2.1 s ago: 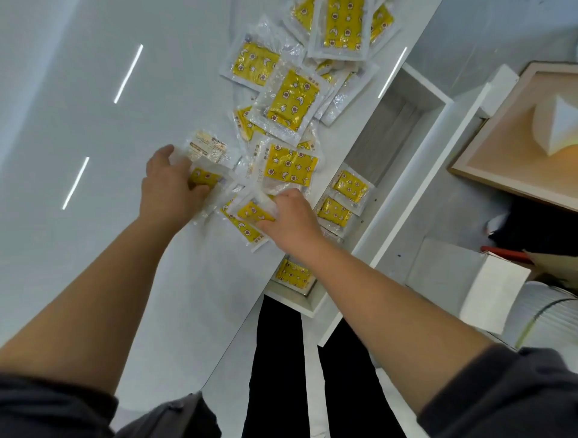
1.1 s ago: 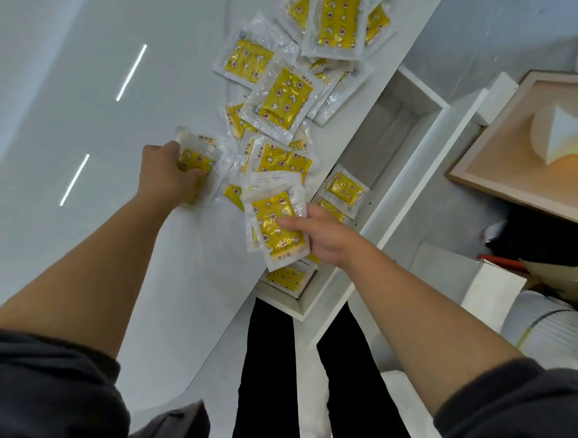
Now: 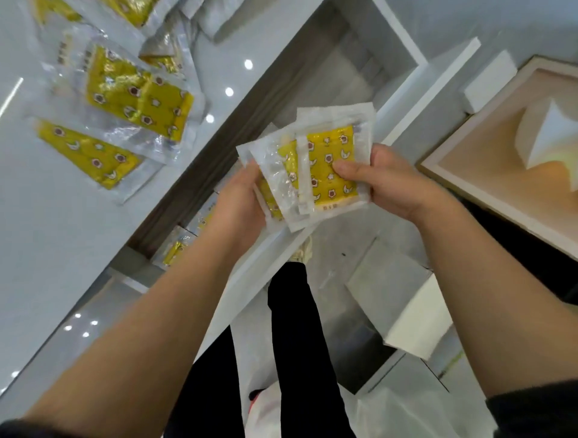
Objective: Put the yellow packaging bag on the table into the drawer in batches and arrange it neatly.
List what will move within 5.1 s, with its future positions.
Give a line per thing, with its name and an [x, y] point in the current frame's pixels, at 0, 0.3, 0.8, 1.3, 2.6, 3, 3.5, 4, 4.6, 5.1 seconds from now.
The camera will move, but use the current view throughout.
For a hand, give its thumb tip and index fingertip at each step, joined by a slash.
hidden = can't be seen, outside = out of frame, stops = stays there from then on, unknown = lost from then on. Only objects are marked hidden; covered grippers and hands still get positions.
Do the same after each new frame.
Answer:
yellow patterned packet: [331, 163] [315, 140] [304, 125] [306, 122] [313, 108] stops
yellow patterned packet: [291, 169] [272, 159] [241, 166] [255, 168] [297, 140] [347, 82] [330, 80] stops
yellow patterned packet: [267, 196] [254, 192] [224, 195] [227, 159] [257, 135] [295, 136] [316, 107] [346, 60] [344, 54] [349, 64]
left hand: [259, 158]/[281, 158] [256, 158]/[264, 151] [225, 168]/[218, 169] [235, 166]/[233, 163] [281, 134]/[276, 135] [278, 118]/[282, 124] [297, 113]/[296, 111] [324, 141]/[333, 100] [307, 156]/[310, 99] [257, 190]/[262, 184]
right hand: [336, 171]/[320, 157] [316, 141]/[307, 134] [304, 120]/[312, 105] [307, 116]/[305, 107] [303, 119]/[305, 116] [359, 57]/[353, 55] [324, 88]/[326, 91] [368, 76]/[353, 39] [356, 95]/[342, 49] [319, 150]/[314, 125]

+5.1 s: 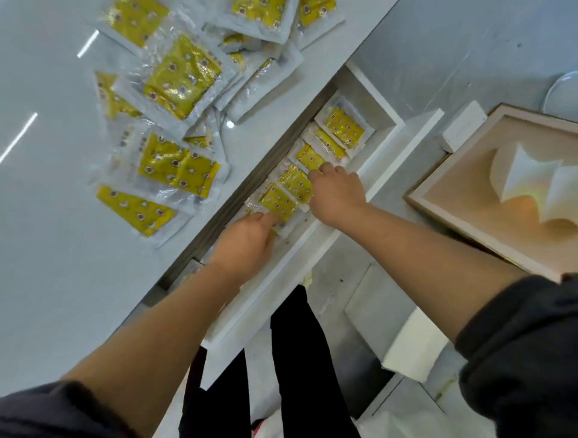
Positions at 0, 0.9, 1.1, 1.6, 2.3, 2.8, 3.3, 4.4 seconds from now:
yellow patterned packet: [178, 166] [181, 169] [191, 171] [166, 175] [228, 160] [239, 180] [246, 175] [263, 174]
yellow patterned packet: hidden [133, 139] [132, 155] [109, 154] [129, 167] [197, 180] [205, 171] hidden
yellow patterned packet: [135, 210] [135, 210] [135, 210] [135, 210] [135, 210] [160, 206] [142, 193] [185, 190]
yellow patterned packet: [182, 77] [182, 77] [182, 77] [182, 77] [182, 77] [182, 77] [182, 77] [193, 174]
left hand: [267, 232]/[271, 226] [158, 155]/[105, 107] [128, 137]/[100, 113] [96, 130]/[100, 131] [102, 134]/[98, 128] [148, 181]/[100, 158] [106, 165]/[98, 169] [210, 161]/[196, 172]
right hand: [319, 197]/[314, 175] [183, 184]/[202, 141] [191, 187]/[206, 162] [157, 199]/[186, 192] [200, 168]/[200, 159] [224, 186]/[228, 170] [230, 181]/[236, 166] [237, 184]/[235, 173]

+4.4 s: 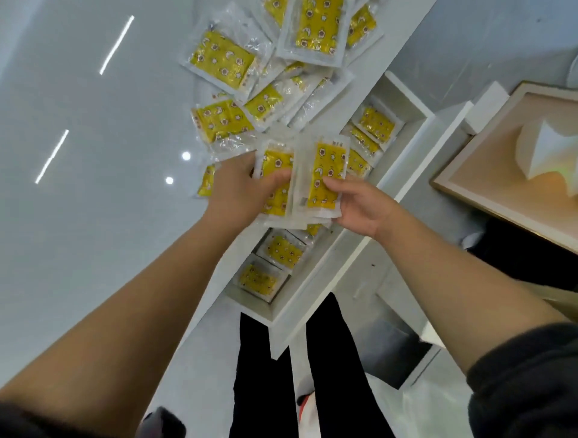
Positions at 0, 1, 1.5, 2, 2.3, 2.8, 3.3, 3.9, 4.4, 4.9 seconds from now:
yellow patterned packet: [327, 175] [297, 230] [286, 236] [297, 227] [317, 192] [336, 177] [324, 192] [324, 199] hidden hidden
yellow patterned packet: [271, 194] [265, 266] [264, 284] [262, 273] stops
yellow patterned packet: [275, 181] [261, 271] [261, 276] [277, 255] [307, 218] [319, 209] [311, 221] stops
yellow patterned packet: [222, 120] [222, 120] [222, 120] [222, 120] [222, 120] [222, 120] [222, 120] [222, 120] [234, 120] [241, 139]
yellow patterned packet: hidden [255, 162] [255, 162] [255, 162] [255, 162] [255, 162] [255, 162] [255, 162] [255, 162] [274, 156]
left hand: [293, 170]/[279, 179] [264, 282]/[240, 283] [256, 269]/[240, 259] [266, 240]/[255, 227] [296, 200]/[288, 190] [314, 220]/[313, 188] [310, 234]/[307, 207] [296, 217]/[302, 209] [251, 143]/[228, 110] [261, 147]/[220, 135]
right hand: [315, 186]/[299, 176] [299, 234]/[300, 220] [290, 240]/[290, 225] [303, 228]/[306, 222] [327, 196]/[328, 201] [339, 172]/[343, 155] [336, 192]/[342, 172] [335, 190]/[330, 192] [295, 155]/[291, 150] [284, 158]/[284, 156]

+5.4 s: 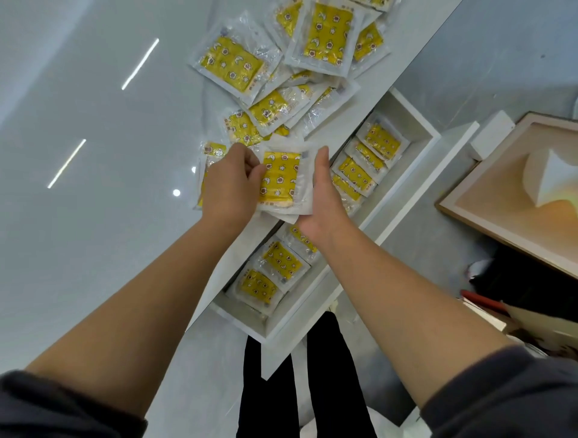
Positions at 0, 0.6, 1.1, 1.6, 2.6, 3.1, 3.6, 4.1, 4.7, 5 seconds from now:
yellow patterned packet: [280, 177] [287, 191] [287, 195] [288, 201] [385, 156] [350, 185] [353, 177] hidden hidden hidden
yellow patterned packet: [287, 210] [285, 226] hidden hidden [393, 183] [357, 180] [372, 157] hidden hidden hidden
yellow patterned packet: [206, 185] [240, 188] [247, 192] [245, 202] [314, 215] [296, 206] [310, 193] [343, 170] [358, 170] [371, 163]
yellow patterned packet: [215, 150] [215, 150] [215, 150] [240, 170] [342, 218] [323, 197] [338, 182] [384, 167] [389, 130] [403, 120]
left hand: [260, 162]/[255, 164] [253, 200]/[205, 165] [241, 191]/[233, 178] [232, 190]/[223, 185] [325, 224]/[319, 220] [309, 210]/[299, 214] [323, 193]/[314, 193] [359, 171]/[344, 173] [353, 174]/[352, 172] [365, 167]/[365, 167]
right hand: [313, 150]/[283, 162] [287, 188]/[289, 183] [286, 198]/[284, 189] [289, 202]/[288, 197] [383, 154]/[381, 152] [350, 181]/[351, 157] [373, 152]/[377, 147] [374, 159]/[371, 155] [383, 121]/[370, 112] [380, 151]/[381, 151]

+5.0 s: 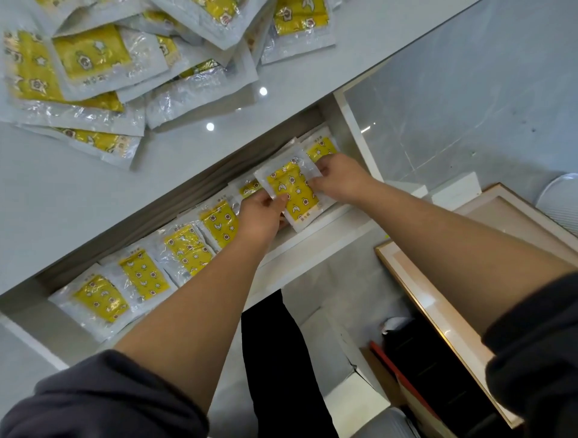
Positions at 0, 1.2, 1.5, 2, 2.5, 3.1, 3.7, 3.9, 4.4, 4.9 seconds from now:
yellow patterned packet: outside outside outside outside [263, 31] [334, 43] [393, 39] [402, 60] [368, 185] [354, 210]
yellow patterned packet: outside outside outside outside outside [292, 42] [348, 34] hidden hidden hidden
yellow patterned packet: hidden outside outside outside outside outside outside outside [309, 195] [309, 210]
left hand: [282, 193]/[284, 191] [235, 92]/[228, 111] [214, 4]/outside outside outside outside outside outside [259, 197]/[288, 178] [280, 187]/[310, 192]
right hand: [307, 179]/[312, 178] [303, 102]/[297, 101] outside/[262, 4] [240, 4]/[262, 19] [253, 37]/[275, 33] [332, 24]/[326, 28] [393, 20]/[377, 25] [403, 42]/[380, 45] [363, 173]/[335, 170] [346, 192]/[297, 192]

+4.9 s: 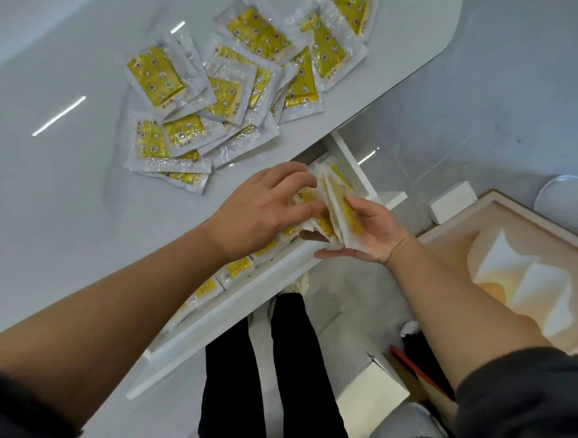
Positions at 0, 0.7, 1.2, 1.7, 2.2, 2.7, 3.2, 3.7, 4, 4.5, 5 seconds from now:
yellow patterned packet: [345, 208] [328, 208] [317, 202] [340, 189] [313, 198] [282, 219] [273, 233] [242, 252] [224, 261] stops
yellow patterned packet: hidden [296, 201] [283, 203] [326, 219] [306, 230] [258, 214] [243, 237] [199, 280] stops
yellow patterned packet: [315, 208] [267, 215] [267, 214] [254, 229] [275, 221] [248, 245] [226, 263] [226, 263] hidden hidden hidden
left hand: [297, 195]/[315, 197] [260, 222]/[273, 206] [266, 212]/[245, 213] [238, 224]/[235, 228] [261, 221]/[244, 220] [238, 245]/[241, 243] [234, 235]/[239, 243] [187, 276]/[190, 279] [189, 279]/[190, 292] [201, 276]/[202, 278] [206, 152]/[208, 147]
right hand: [338, 196]/[308, 200] [321, 203]/[315, 198] [311, 197]/[309, 194] [333, 182]/[334, 180] [307, 192]/[307, 189] [276, 214]/[279, 212] [268, 227]/[270, 226] [238, 242]/[250, 242] [234, 254]/[243, 251] [228, 252]/[234, 248] [251, 134]/[254, 131]

